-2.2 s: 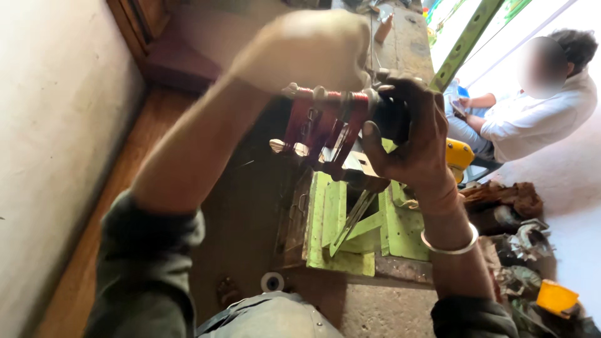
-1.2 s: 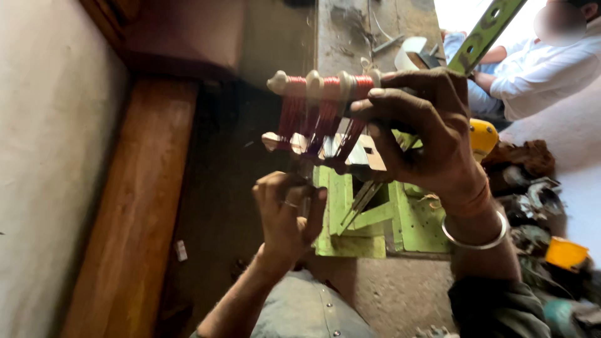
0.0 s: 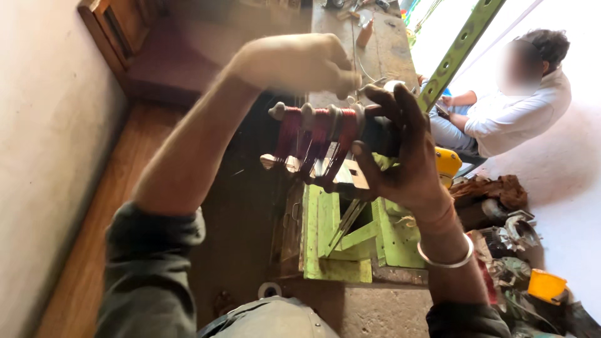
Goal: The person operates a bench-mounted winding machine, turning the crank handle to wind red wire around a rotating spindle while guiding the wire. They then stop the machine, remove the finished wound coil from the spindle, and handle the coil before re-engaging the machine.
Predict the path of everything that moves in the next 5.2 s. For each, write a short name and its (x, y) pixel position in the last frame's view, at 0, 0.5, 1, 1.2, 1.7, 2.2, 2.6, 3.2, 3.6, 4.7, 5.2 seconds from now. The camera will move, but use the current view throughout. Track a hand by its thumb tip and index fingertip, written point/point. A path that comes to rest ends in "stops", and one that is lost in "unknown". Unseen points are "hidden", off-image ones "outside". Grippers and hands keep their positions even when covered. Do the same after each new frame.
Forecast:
stepped winding spindle with red wire coils: (324, 143) (318, 143) (318, 148) (321, 145) (318, 146) (316, 146) (320, 145) (321, 145) (317, 145) (329, 143) (303, 129)
thin red wire strand: hidden (289, 138) (288, 123) (287, 117) (287, 102) (294, 120) (299, 135) (308, 157) (309, 176) (311, 214) (312, 196)
left hand: (346, 90)/(332, 101) (260, 140)/(254, 144) (310, 158)/(317, 172) (348, 96)/(343, 109) (278, 96)/(265, 99) (303, 189)/(305, 202) (340, 87)/(334, 93) (282, 163)/(261, 176) (301, 188)/(306, 191) (305, 227)/(300, 258) (313, 213)/(318, 222)
right hand: (355, 144)/(399, 84) (352, 147)/(361, 109) (356, 143)/(360, 115) (355, 143)/(372, 101) (355, 148)/(357, 115) (357, 143)/(354, 124) (353, 142)/(385, 89) (354, 145)/(358, 116) (354, 146)/(356, 120) (353, 145)/(362, 101) (426, 192)/(427, 186)

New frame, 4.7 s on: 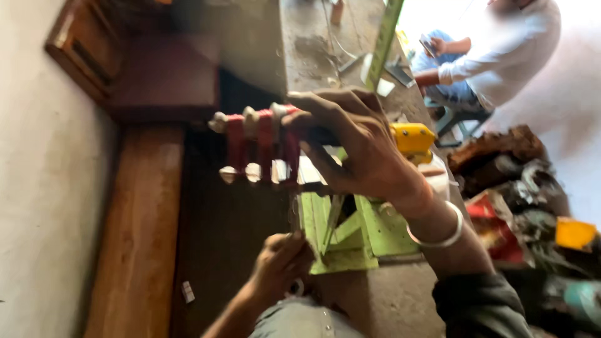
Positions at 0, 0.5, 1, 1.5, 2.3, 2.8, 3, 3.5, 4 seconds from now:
stepped winding spindle with red wire coils: (277, 148) (279, 127) (266, 113) (271, 56) (285, 107) (293, 88) (287, 101) (284, 64) (290, 47)
yellow crank handle: hidden (416, 164) (402, 145) (401, 127) (423, 150) (438, 153) (440, 139) (433, 101) (419, 102)
thin red wire strand: (295, 214) (300, 192) hidden hidden hidden hidden hidden hidden hidden
left hand: (290, 228)/(290, 259) (303, 210)/(310, 217) (303, 219)/(309, 222) (293, 314)/(299, 322) (297, 305)/(303, 310) (301, 279)/(308, 283) (300, 277)/(307, 282) (301, 285)/(309, 288) (307, 321)/(316, 324)
right hand: (305, 144)/(299, 99) (416, 167)/(415, 161) (392, 159)/(400, 160) (393, 149)/(398, 144) (424, 152)/(435, 168) (487, 124)/(475, 146) (498, 94)/(487, 115) (478, 27)/(470, 46) (416, 55)/(417, 70)

